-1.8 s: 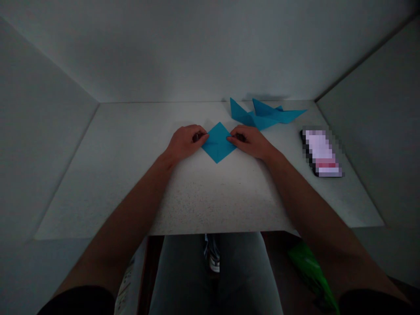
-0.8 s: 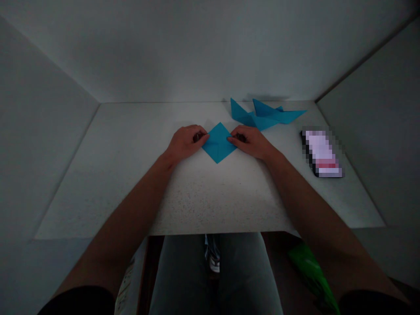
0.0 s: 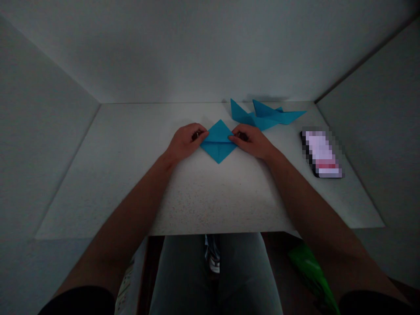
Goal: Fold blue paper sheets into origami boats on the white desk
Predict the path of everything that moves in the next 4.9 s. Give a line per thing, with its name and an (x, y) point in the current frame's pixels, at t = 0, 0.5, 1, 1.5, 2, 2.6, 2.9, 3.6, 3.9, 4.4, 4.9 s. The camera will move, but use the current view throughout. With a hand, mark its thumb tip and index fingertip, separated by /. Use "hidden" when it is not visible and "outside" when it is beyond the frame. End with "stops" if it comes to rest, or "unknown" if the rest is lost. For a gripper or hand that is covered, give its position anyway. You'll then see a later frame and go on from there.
blue origami paper sheet: (219, 142) (218, 132) (221, 134) (225, 143) (223, 145) (220, 142) (222, 140) (219, 129) (217, 134) (223, 131) (223, 132)
left hand: (207, 133)/(205, 136) (205, 127)/(203, 123) (209, 138)/(208, 134) (226, 155)/(218, 149) (225, 155)/(217, 139) (215, 145)/(214, 131) (216, 151)/(222, 130) (212, 133)/(215, 131) (217, 136)/(213, 121) (212, 126)/(210, 132) (213, 127)/(207, 132)
right hand: (228, 138)/(233, 139) (234, 129)/(232, 123) (233, 130)/(233, 126) (220, 145)/(217, 132) (220, 146)/(215, 128) (223, 141)/(219, 121) (221, 148)/(218, 129) (231, 127)/(225, 128) (225, 135)/(227, 124) (234, 125)/(237, 130) (235, 124)/(238, 129)

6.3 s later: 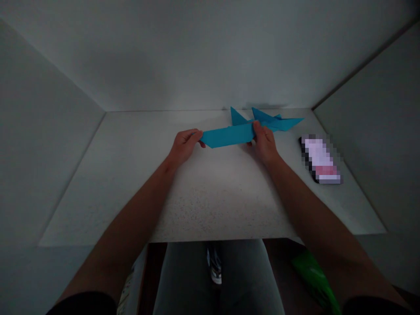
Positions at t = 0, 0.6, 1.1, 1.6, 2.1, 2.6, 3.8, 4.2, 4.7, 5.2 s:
blue origami paper sheet: (227, 136) (231, 145) (286, 134) (287, 142) (287, 142) (287, 142) (254, 149) (217, 180) (205, 177) (199, 179)
left hand: (204, 129)/(202, 144) (202, 126)/(204, 141) (210, 133)/(209, 143) (210, 140)/(207, 145) (184, 191)/(178, 168) (188, 209)/(177, 182) (192, 205)/(182, 181) (192, 205)/(181, 180) (193, 200)/(182, 179) (189, 186)/(197, 171)
right hand: (254, 121)/(240, 130) (251, 150)/(250, 140) (309, 145)/(318, 135) (263, 184)/(264, 174) (262, 179)/(265, 166) (262, 172)/(269, 157) (253, 169)/(250, 158) (226, 177)/(223, 171) (215, 182)/(214, 181) (207, 182)/(206, 175)

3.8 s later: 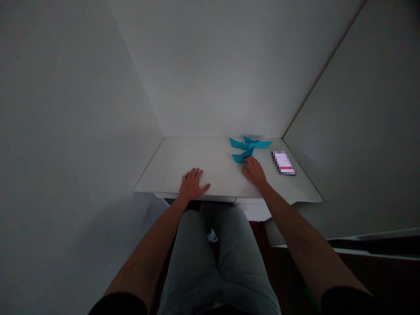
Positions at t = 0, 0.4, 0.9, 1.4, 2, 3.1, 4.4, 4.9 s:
blue origami paper sheet: (243, 156) (222, 170) (216, 166) (212, 168) (214, 173) (219, 173) (218, 165) (219, 163)
left hand: (207, 184)/(202, 171) (208, 183)/(202, 171) (208, 179)/(202, 170) (206, 171)/(211, 165) (211, 173)/(208, 166) (212, 172)/(211, 173) (206, 171)/(210, 161) (211, 175)/(214, 168)
right hand: (244, 167)/(242, 162) (227, 168)/(225, 166) (221, 170)/(220, 171) (217, 172)/(216, 169) (215, 168)/(219, 172) (222, 163)/(226, 169) (228, 160)/(229, 166) (215, 165)/(223, 164)

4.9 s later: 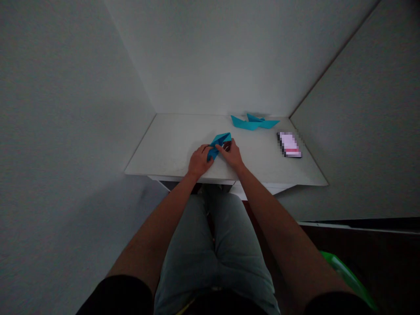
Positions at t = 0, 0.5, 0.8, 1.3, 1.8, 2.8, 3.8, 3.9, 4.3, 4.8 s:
blue origami paper sheet: (219, 144) (214, 150) (214, 150) (214, 152) (211, 153) (208, 152) (217, 151) (217, 153) (216, 158) (213, 159)
left hand: (210, 157)/(213, 149) (206, 148)/(203, 144) (211, 153)/(207, 144) (211, 153)/(208, 146) (206, 149)/(206, 148) (206, 151)/(202, 147) (207, 150)/(204, 147) (207, 151)/(207, 147) (212, 154)/(211, 151) (214, 153)/(209, 151)
right hand: (216, 146)/(224, 145) (221, 148)/(222, 150) (218, 154)/(217, 151) (215, 153)/(211, 144) (213, 158)/(208, 146) (211, 160)/(209, 145) (223, 146)/(225, 150) (222, 147)/(225, 148) (220, 149)/(217, 146) (217, 152)/(218, 154)

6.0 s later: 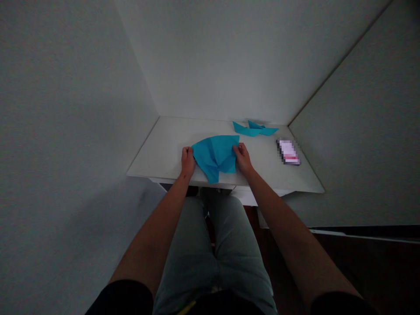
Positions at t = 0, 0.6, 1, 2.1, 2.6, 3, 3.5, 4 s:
blue origami paper sheet: (216, 156) (222, 156) (226, 151) (210, 158) (202, 157) stops
left hand: (189, 147)/(192, 150) (198, 147)/(198, 151) (209, 156)/(206, 150) (214, 162)/(211, 151) (207, 162)/(205, 150) stops
right hand: (233, 145)/(235, 149) (243, 151)/(245, 152) (241, 157)/(248, 150) (231, 163)/(230, 157) (232, 161)/(229, 155) (244, 142)/(248, 128) (246, 140)/(247, 128) (251, 138)/(247, 137)

